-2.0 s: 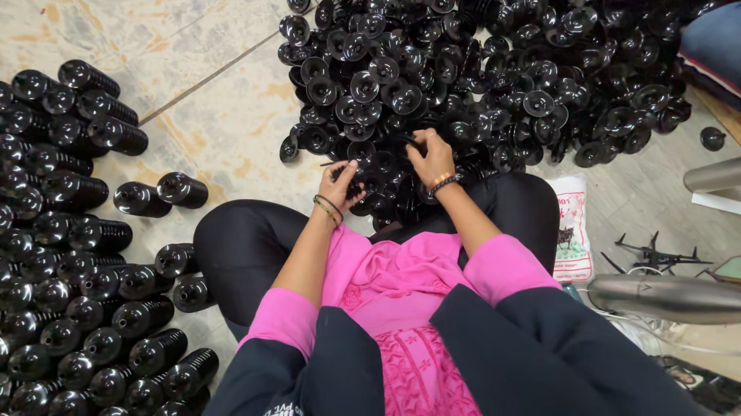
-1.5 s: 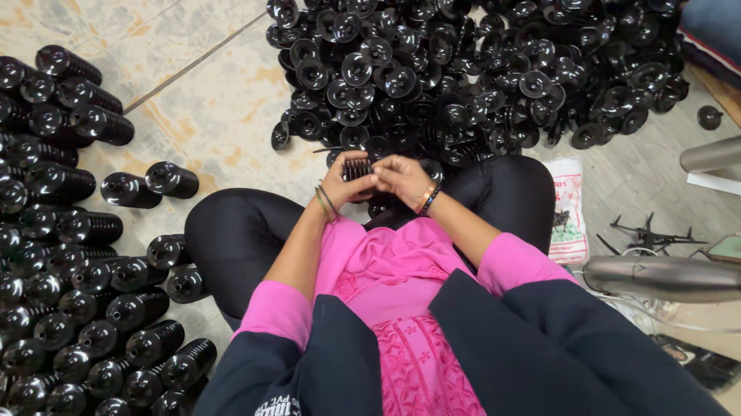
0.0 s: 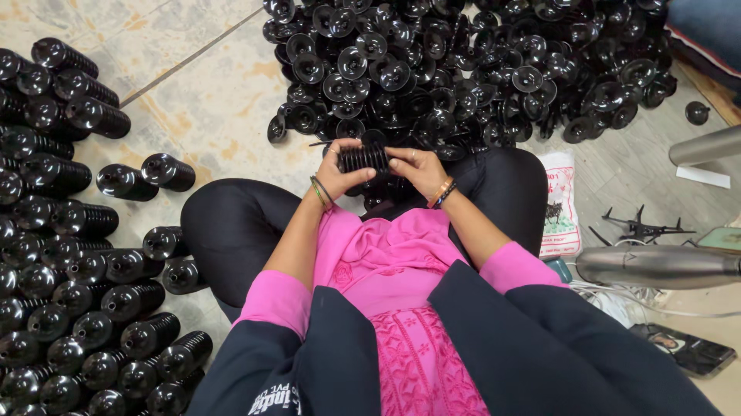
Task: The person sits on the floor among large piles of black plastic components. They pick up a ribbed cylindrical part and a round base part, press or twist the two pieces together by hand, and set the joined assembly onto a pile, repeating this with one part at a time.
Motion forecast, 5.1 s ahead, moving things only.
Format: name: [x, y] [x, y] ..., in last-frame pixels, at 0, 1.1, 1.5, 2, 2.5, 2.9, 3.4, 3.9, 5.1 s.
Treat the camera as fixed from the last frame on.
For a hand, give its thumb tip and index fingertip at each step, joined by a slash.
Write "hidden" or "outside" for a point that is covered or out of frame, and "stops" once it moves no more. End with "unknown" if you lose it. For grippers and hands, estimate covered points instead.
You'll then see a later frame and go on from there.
ribbed stack of black plastic discs: [362, 159] [309, 157] [271, 159] [221, 161] [167, 164] stops
ribbed stack of black plastic discs: hidden hidden hidden hidden hidden hidden [364, 152] [350, 190] [336, 157]
left hand: [371, 173]/[358, 145] [316, 184]/[305, 142] [256, 143]/[242, 115] [230, 155]/[228, 136] [273, 153]/[240, 102] [319, 130]/[308, 108] [368, 164]/[366, 139] [344, 168]/[349, 169] [336, 137]/[332, 131]
right hand: [393, 162]/[386, 148] [313, 149]/[303, 143] [293, 165]/[280, 149] [390, 177]/[388, 168] [352, 192]/[339, 189] [402, 158]/[395, 150] [368, 146]/[364, 126] [343, 181]/[344, 161] [350, 151]/[344, 144]

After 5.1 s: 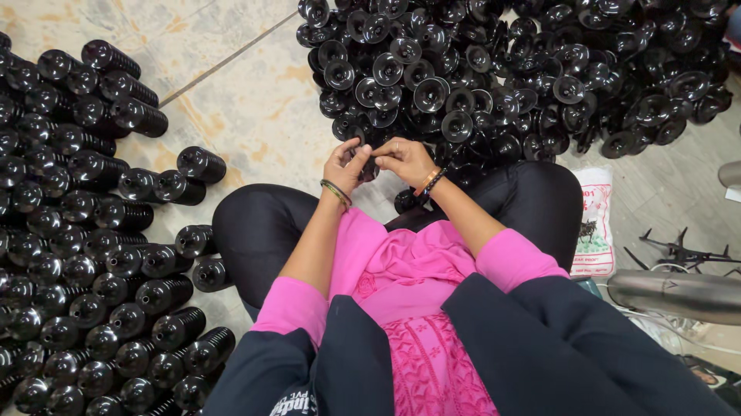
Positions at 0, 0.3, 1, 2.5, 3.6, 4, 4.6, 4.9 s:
ribbed stack of black plastic discs: [364, 164] [366, 164] [360, 163] [348, 156] [348, 155] [344, 163] [352, 157] [352, 162]
round black plastic disc: hidden hidden hidden hidden hidden [360, 134] [387, 161] [386, 165]
left hand: [365, 145]/[361, 138] [368, 150]/[367, 141] [367, 148]/[363, 139] [356, 139]/[345, 137] [359, 143]/[343, 139] [336, 133]/[336, 140] [365, 146]/[349, 140] [350, 135]/[344, 142]
right hand: [378, 160]/[372, 152] [378, 155]/[375, 152] [378, 157]/[375, 155] [366, 143]/[367, 141] [358, 137]/[356, 134] [360, 136]/[367, 130] [382, 148]/[379, 144] [388, 164]/[383, 162]

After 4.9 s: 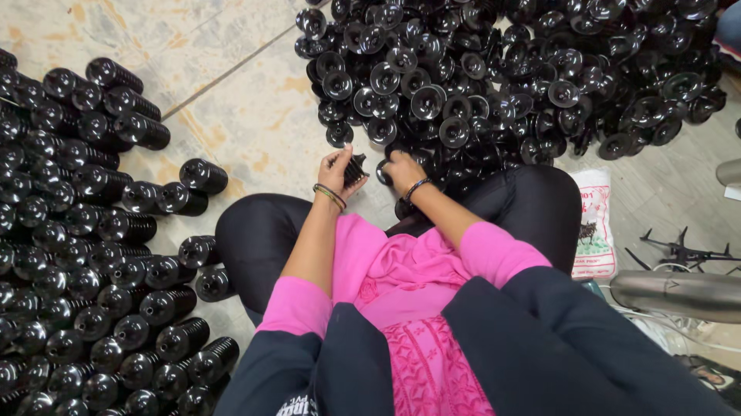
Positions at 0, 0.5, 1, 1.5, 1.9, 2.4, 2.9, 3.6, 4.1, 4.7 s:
ribbed stack of black plastic discs: [352, 170] [367, 174] [369, 172] [367, 172] [369, 170] [368, 166] [366, 167] [370, 168] [367, 169] [359, 166]
left hand: [349, 143]/[344, 151] [363, 151]/[364, 151] [370, 156]/[367, 152] [364, 154]/[366, 150] [376, 161]/[370, 154] [368, 158]/[361, 148] [363, 156]/[359, 148] [382, 170]/[368, 150] [376, 168]/[367, 152] [368, 159]/[356, 148]
right hand: [387, 171]/[382, 169] [406, 156]/[404, 148] [397, 170]/[397, 162] [394, 175]/[388, 158] [398, 175]/[396, 164] [401, 163]/[398, 158] [388, 169]/[386, 150] [400, 165]/[396, 162] [401, 171]/[396, 162] [424, 134]/[432, 114]

